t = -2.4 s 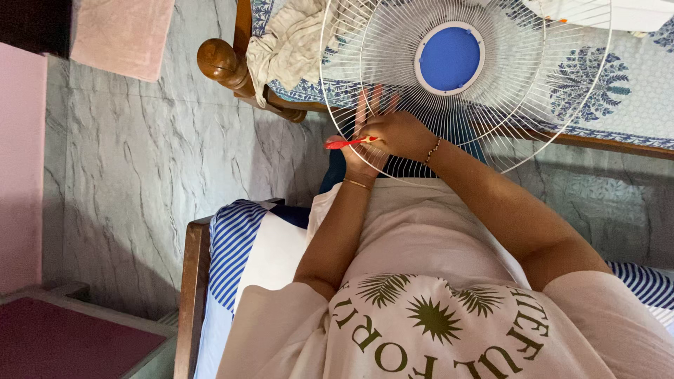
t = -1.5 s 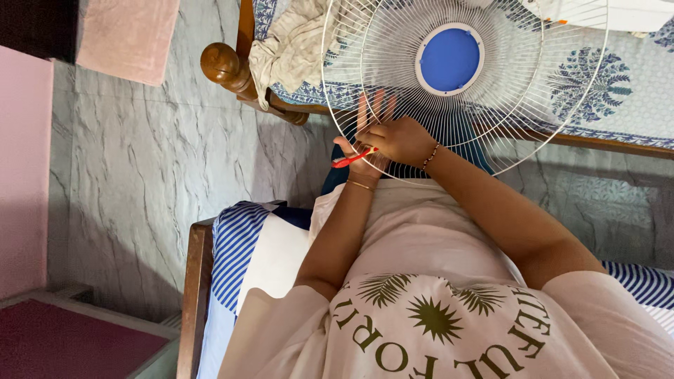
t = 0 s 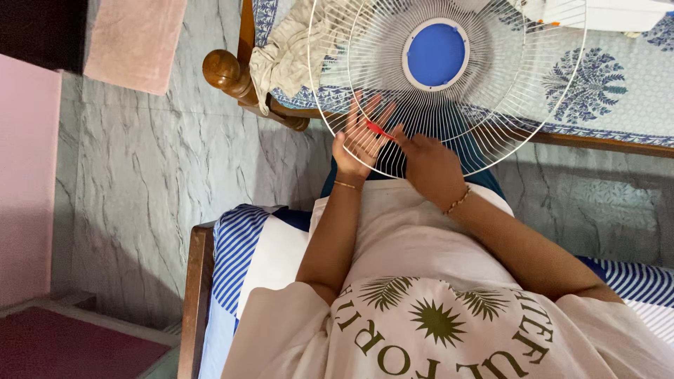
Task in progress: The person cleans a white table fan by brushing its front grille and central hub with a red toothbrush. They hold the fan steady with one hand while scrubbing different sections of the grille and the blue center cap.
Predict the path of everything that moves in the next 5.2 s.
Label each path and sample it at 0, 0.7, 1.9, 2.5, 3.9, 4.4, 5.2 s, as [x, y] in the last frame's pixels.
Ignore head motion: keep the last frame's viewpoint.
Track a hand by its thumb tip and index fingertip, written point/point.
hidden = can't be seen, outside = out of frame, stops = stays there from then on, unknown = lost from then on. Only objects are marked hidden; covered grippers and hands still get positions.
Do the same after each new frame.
white wire fan grille with blue center cap: [436, 55] [430, 53] [425, 49] [419, 48] [410, 53] [412, 54] [418, 55]
red toothbrush: [398, 140] [394, 144] [399, 157] [400, 149] [398, 170] [409, 150] [426, 152]
left hand: [339, 130]/[359, 93] [327, 139]/[357, 94] [335, 141]/[349, 97] [340, 141]/[354, 98] [334, 140]/[349, 98] [336, 144]/[351, 98] [337, 147]/[352, 98]
right hand: [413, 156]/[396, 129] [406, 162]/[395, 145] [404, 166]/[398, 158] [408, 161]/[401, 150] [402, 175]/[393, 167] [417, 157]/[414, 154] [432, 158]/[427, 151]

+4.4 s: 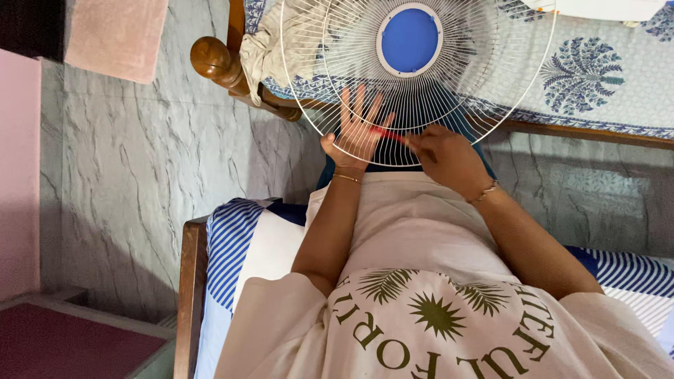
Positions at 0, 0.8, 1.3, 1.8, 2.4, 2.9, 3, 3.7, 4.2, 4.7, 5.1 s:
white wire fan grille with blue center cap: [410, 40] [415, 41] [420, 47] [422, 43] [423, 44] [423, 37] [427, 32] [431, 33] [431, 22] [421, 23] [425, 34]
red toothbrush: [406, 141] [424, 143] [428, 170] [440, 152] [450, 170] [472, 146] [468, 153] [485, 168] [464, 174] [490, 142] [488, 135]
left hand: [332, 135]/[347, 87] [333, 138]/[347, 87] [332, 138]/[351, 89] [336, 138]/[351, 86] [336, 138]/[352, 87] [350, 140]/[350, 85] [353, 142]/[350, 82] [360, 148]/[348, 86] [350, 137]/[328, 88] [337, 121]/[305, 76] [336, 117]/[306, 79]
right hand: [414, 148]/[412, 145] [430, 148]/[424, 141] [432, 170]/[421, 166] [446, 156]/[444, 153] [457, 170]/[449, 168] [477, 153]/[468, 145] [472, 164]/[464, 158] [500, 180]/[484, 177] [476, 187]/[450, 165] [487, 154]/[482, 135] [485, 149]/[480, 128]

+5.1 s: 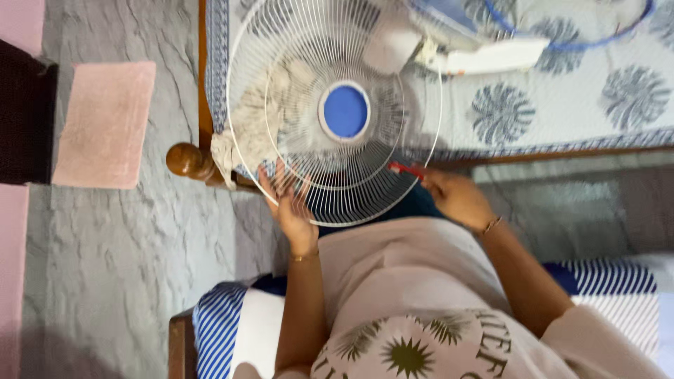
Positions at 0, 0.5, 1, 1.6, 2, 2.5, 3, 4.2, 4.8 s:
white wire fan grille with blue center cap: [344, 112] [336, 99] [334, 98] [336, 100] [340, 103] [339, 105] [353, 102] [357, 98] [357, 97]
red toothbrush: [424, 174] [445, 147] [456, 137] [451, 155] [459, 139] [445, 169] [371, 211] [447, 177] [455, 162]
left hand: [289, 191]/[259, 166] [274, 175]/[244, 166] [269, 176]/[241, 168] [265, 173]/[241, 163] [267, 176]/[243, 165] [259, 170]/[233, 156] [289, 154]/[245, 119] [281, 174]/[257, 157] [281, 174]/[256, 157]
right hand: [426, 186]/[417, 169] [445, 156]/[429, 134] [451, 145]/[433, 122] [433, 158]/[416, 142] [448, 146]/[437, 140] [428, 183]/[418, 166] [366, 220]/[359, 207] [426, 177]/[431, 154] [432, 161]/[442, 141]

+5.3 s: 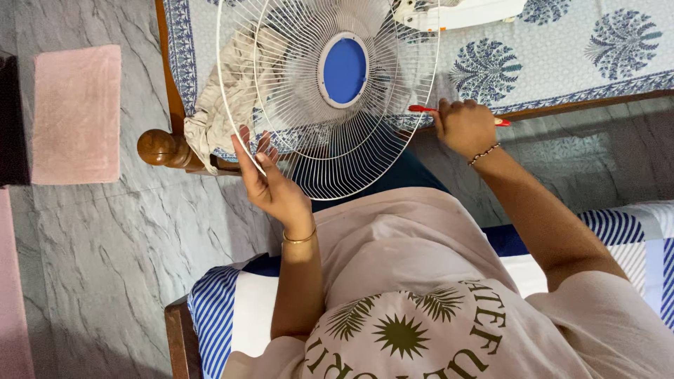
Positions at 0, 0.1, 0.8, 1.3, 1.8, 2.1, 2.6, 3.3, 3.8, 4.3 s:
white wire fan grille with blue center cap: [343, 71] [345, 72] [341, 76] [331, 75] [334, 87] [328, 95] [354, 99] [349, 92] [348, 5] [270, 15]
red toothbrush: [456, 115] [451, 130] [458, 107] [408, 148] [402, 163] [433, 141] [457, 142] [454, 111] [445, 94] [370, 109]
left hand: [261, 155]/[232, 137] [261, 153]/[231, 135] [254, 144]/[222, 125] [280, 146]/[217, 123] [290, 183]/[230, 130] [281, 188]/[230, 139] [283, 191]/[275, 165] [268, 190]/[238, 175] [293, 146]/[220, 77] [243, 143]/[241, 120]
right hand: [430, 117]/[446, 117] [422, 130]/[439, 135] [448, 109]/[434, 94] [406, 151]/[394, 141] [388, 170]/[397, 165] [412, 149]/[428, 143] [431, 139]/[449, 144] [437, 112]/[449, 110] [427, 81]/[411, 79] [369, 124]/[370, 113]

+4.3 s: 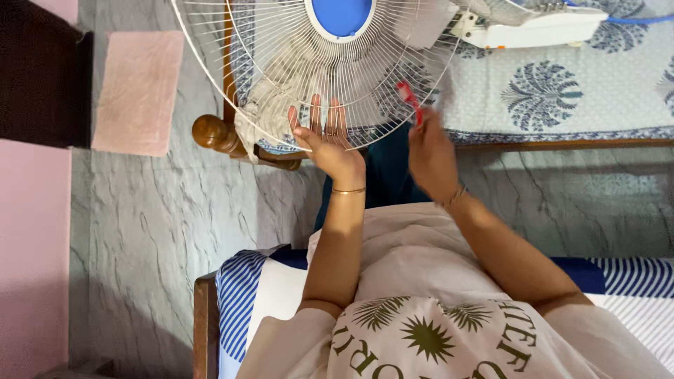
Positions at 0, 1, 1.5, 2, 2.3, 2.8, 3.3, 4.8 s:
white wire fan grille with blue center cap: [340, 11] outside [322, 1] [323, 0] [314, 9] [357, 21] outside outside
red toothbrush: [419, 116] [424, 155] [435, 140] [457, 109] [445, 131] [517, 75] [472, 88] [446, 103]
left hand: [292, 130]/[292, 108] [277, 145]/[280, 116] [263, 152]/[267, 123] [252, 152]/[259, 126] [243, 161]/[247, 128] [253, 136]/[262, 110] [304, 135]/[309, 98] [284, 142]/[279, 102]
right hand: [415, 130]/[418, 119] [425, 158]/[400, 142] [432, 138]/[427, 130] [453, 116]/[431, 93] [441, 129]/[428, 117] [485, 66]/[501, 39] [441, 72]/[440, 55] [438, 104]/[408, 77]

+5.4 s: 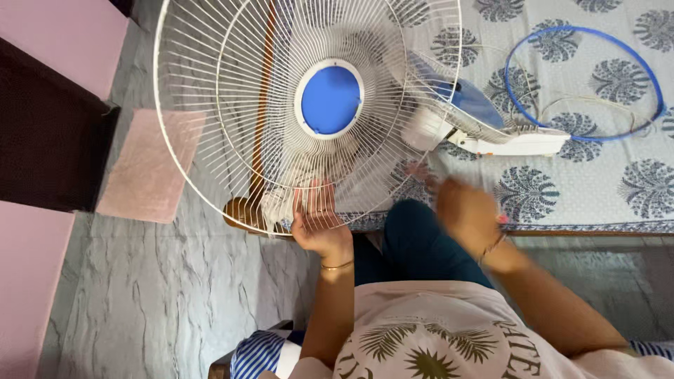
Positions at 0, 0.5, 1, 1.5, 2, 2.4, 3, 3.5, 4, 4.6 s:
white wire fan grille with blue center cap: [330, 99] [354, 115] [370, 96] [354, 88] [384, 88] [404, 92] [409, 106] [424, 114] [426, 114] [441, 121]
red toothbrush: [451, 193] [494, 135] [431, 206] [409, 219] [400, 215] [396, 193] [379, 192] [370, 185] [365, 153] [384, 113]
left hand: [294, 214]/[295, 183] [293, 216]/[299, 189] [303, 205]/[310, 179] [308, 207]/[313, 180] [317, 199]/[327, 171] [328, 197]/[335, 169] [340, 201]/[343, 176] [347, 200]/[351, 177] [344, 204]/[353, 179] [347, 211]/[359, 184]
right hand: [445, 191]/[420, 163] [480, 136]/[464, 108] [430, 213]/[406, 186] [406, 218]/[386, 194] [393, 221]/[370, 208] [402, 200]/[374, 187] [389, 204]/[363, 183] [377, 199]/[356, 177] [373, 171]/[358, 140] [386, 134]/[379, 99]

